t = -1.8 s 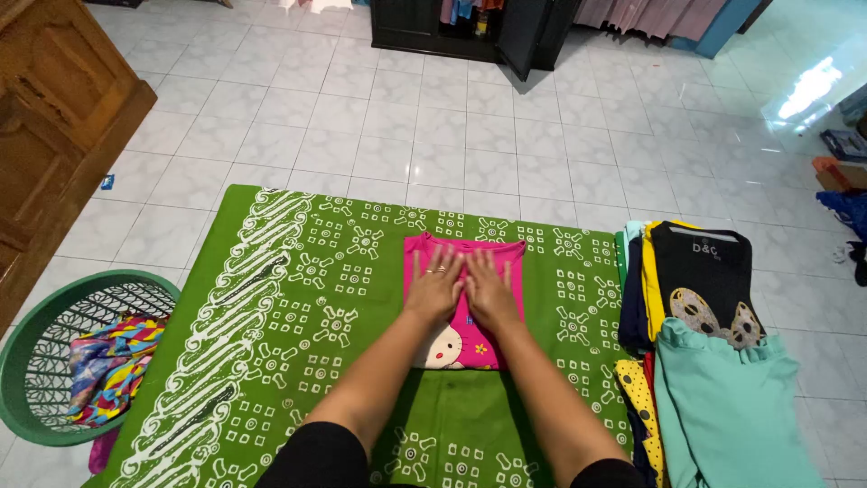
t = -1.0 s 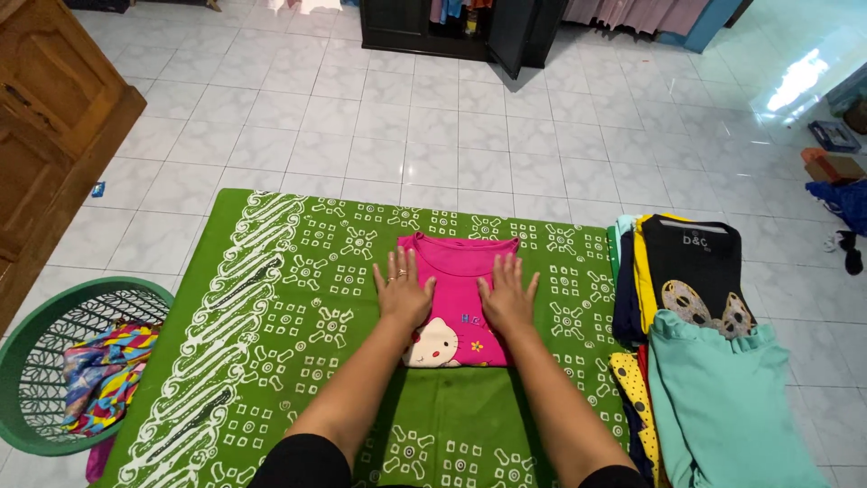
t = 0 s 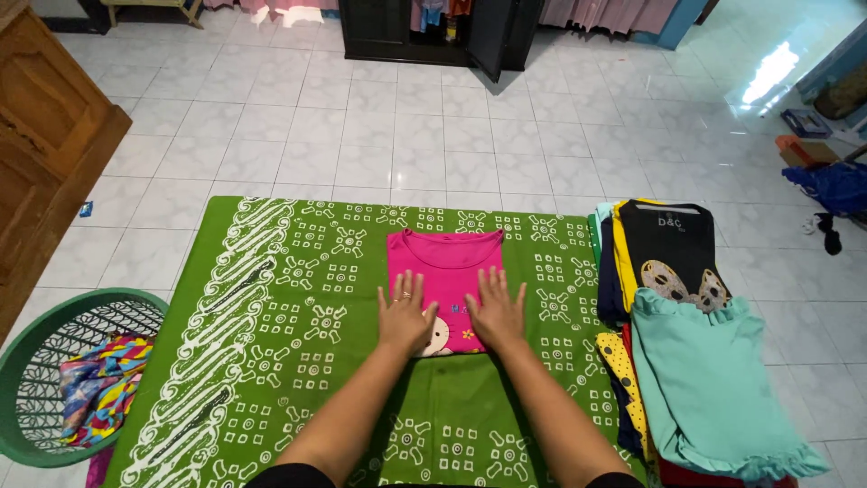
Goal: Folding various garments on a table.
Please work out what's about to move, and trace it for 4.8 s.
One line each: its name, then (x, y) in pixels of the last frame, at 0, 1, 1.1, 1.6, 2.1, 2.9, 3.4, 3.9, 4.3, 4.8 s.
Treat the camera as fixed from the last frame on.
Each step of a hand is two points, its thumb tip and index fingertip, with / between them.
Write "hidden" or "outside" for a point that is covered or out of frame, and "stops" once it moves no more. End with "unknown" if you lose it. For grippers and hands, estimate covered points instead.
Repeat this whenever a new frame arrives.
left hand: (436, 303)/(418, 272) (448, 320)/(439, 287) (442, 311)/(427, 282) (439, 309)/(423, 278) (443, 305)/(426, 275) (421, 286)/(395, 259) (426, 289)/(397, 262) (421, 288)/(393, 261) (435, 292)/(414, 262) (439, 297)/(427, 269)
right hand: (467, 294)/(483, 267) (453, 307)/(466, 277) (465, 300)/(483, 272) (460, 300)/(477, 271) (453, 297)/(465, 267) (456, 285)/(472, 258) (462, 286)/(484, 261) (470, 284)/(491, 260) (454, 286)/(469, 258) (447, 293)/(455, 264)

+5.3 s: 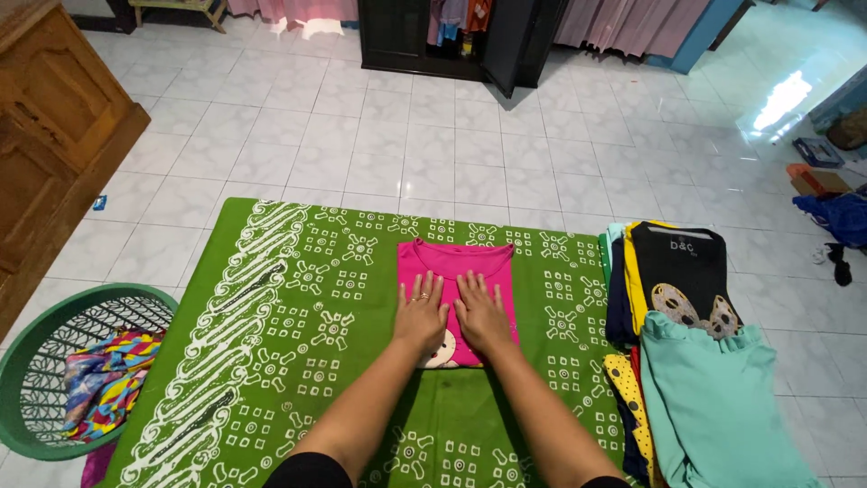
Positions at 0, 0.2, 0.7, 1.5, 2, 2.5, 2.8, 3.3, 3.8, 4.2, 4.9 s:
pink Hello Kitty shirt: (455, 304) (455, 304) (455, 304) (455, 304) (455, 304) (455, 304) (455, 304) (455, 304) (455, 304) (454, 302) (464, 278)
left hand: (447, 305)/(439, 276) (435, 296)/(417, 267) (437, 299)/(420, 269) (444, 306)/(428, 276) (439, 300)/(422, 271) (428, 299)/(404, 271) (444, 308)/(431, 278) (444, 311)/(432, 281) (417, 298)/(395, 270) (417, 301)/(392, 269) (450, 278)/(452, 284)
right hand: (454, 302)/(460, 274) (477, 292)/(492, 266) (467, 297)/(481, 270) (457, 308)/(468, 280) (466, 301)/(480, 273) (473, 299)/(491, 275) (462, 304)/(473, 276) (452, 309)/(458, 280) (478, 298)/(493, 274) (451, 319)/(451, 304) (488, 299)/(470, 295)

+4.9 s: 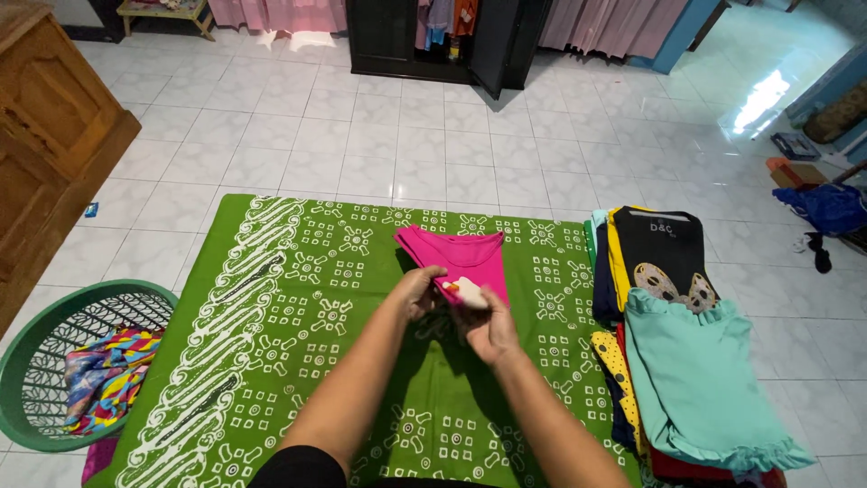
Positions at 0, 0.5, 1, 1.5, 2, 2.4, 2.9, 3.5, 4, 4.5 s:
pink Hello Kitty shirt: (459, 267) (473, 267) (438, 281) (437, 295) stops
left hand: (446, 269)/(449, 276) (399, 253)/(410, 249) (391, 294)/(383, 286) (411, 288)/(382, 253) (442, 303)/(433, 276) (442, 302)/(434, 275) (443, 302)/(433, 274) (442, 302)/(433, 272) (441, 302)/(430, 273) (422, 287)/(395, 264)
right hand: (484, 287)/(466, 284) (497, 277)/(482, 263) (490, 310)/(490, 295) (494, 298)/(499, 270) (464, 293)/(482, 266) (452, 297)/(457, 272) (458, 277)/(463, 253) (446, 262)/(458, 238) (443, 278)/(449, 253) (455, 281)/(467, 259)

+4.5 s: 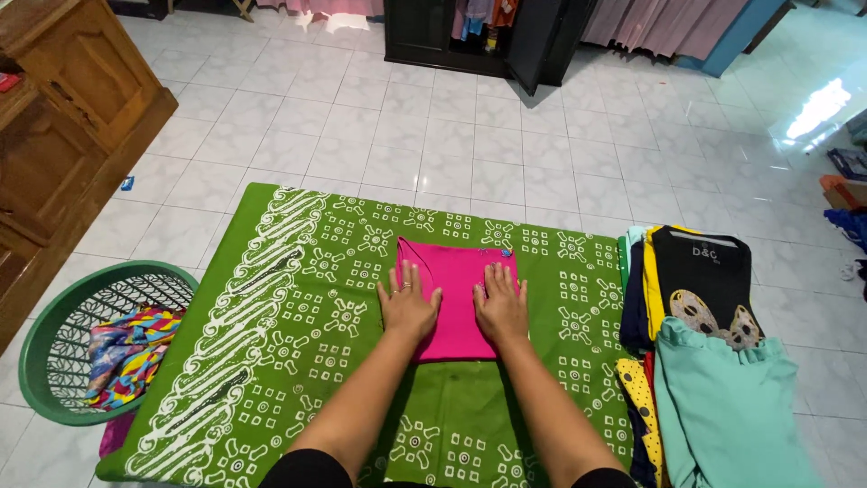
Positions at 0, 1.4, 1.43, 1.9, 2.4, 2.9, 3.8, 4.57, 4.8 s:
left hand: (440, 289)/(414, 262) (459, 266)/(443, 238) (463, 273)/(449, 245) (451, 288)/(435, 257) (459, 303)/(452, 274) (457, 302)/(448, 274) (482, 328)/(475, 292) (458, 314)/(449, 282) (460, 313)/(450, 283)
right hand: (475, 286)/(489, 264) (480, 286)/(492, 263) (480, 286)/(491, 263) (481, 285)/(492, 264) (483, 286)/(493, 265) (479, 309)/(498, 280) (484, 294)/(499, 271) (491, 289)/(503, 266) (501, 293)/(514, 272)

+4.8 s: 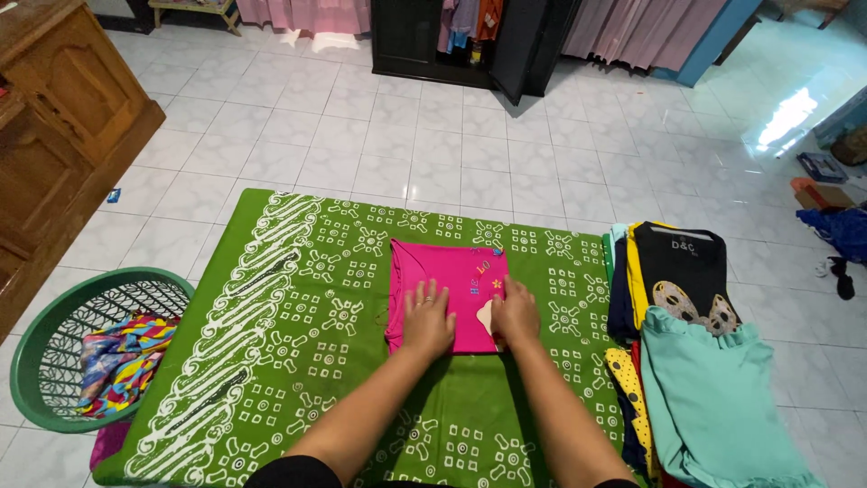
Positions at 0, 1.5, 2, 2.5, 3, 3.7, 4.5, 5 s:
pink Hello Kitty shirt: (448, 298) (548, 309) (568, 348) (677, 325) (678, 275) (700, 291) stops
left hand: (455, 315)/(444, 286) (489, 296)/(499, 301) (506, 310)/(515, 320) (602, 284)/(609, 272) (602, 247)/(582, 228) (578, 270)/(551, 253) (358, 333)/(322, 316) (331, 337)/(294, 319)
right hand: (495, 296)/(507, 275) (570, 276)/(533, 266) (628, 307)/(613, 297) (700, 306)/(685, 280) (686, 271)/(677, 266) (660, 269)/(685, 240) (446, 343)/(463, 307) (418, 352)/(424, 318)

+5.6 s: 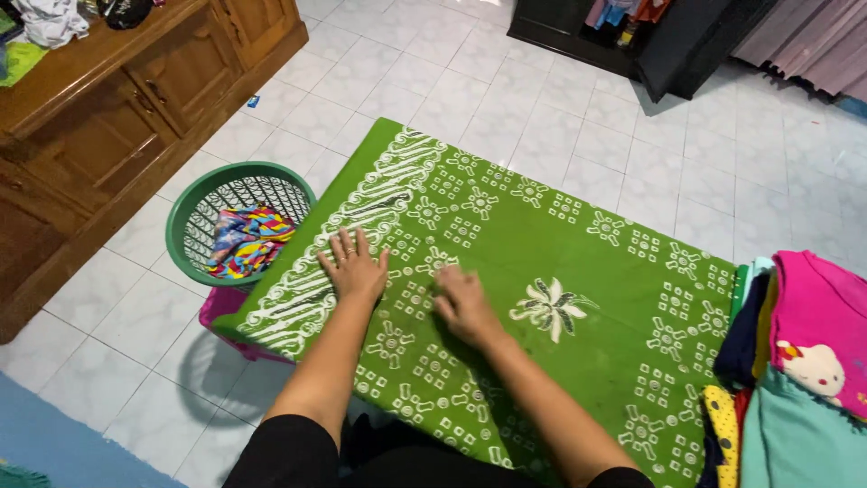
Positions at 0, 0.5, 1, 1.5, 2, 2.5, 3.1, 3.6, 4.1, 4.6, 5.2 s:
multicolored striped garment: (251, 241) (251, 241) (251, 241) (251, 241) (267, 225) (245, 175) (345, 169) (448, 243) (483, 239) (486, 253) (484, 262)
left hand: (385, 250)/(356, 226) (360, 243)/(344, 212) (335, 237)/(315, 209) (300, 237)/(289, 232) (285, 252)/(288, 242) (284, 165)/(298, 169) (352, 171)/(372, 208) (458, 190)/(470, 177) (439, 181)/(439, 179) (472, 271)/(481, 250) (474, 245)/(490, 224)
right hand: (438, 301)/(435, 275) (371, 272)/(381, 245) (371, 243)/(389, 219) (335, 203)/(334, 183) (338, 210)/(342, 196) (321, 191)/(332, 181) (405, 181)/(387, 183) (515, 236)/(505, 231) (556, 264)/(564, 256) (523, 311)/(537, 307) (503, 298)/(518, 295)

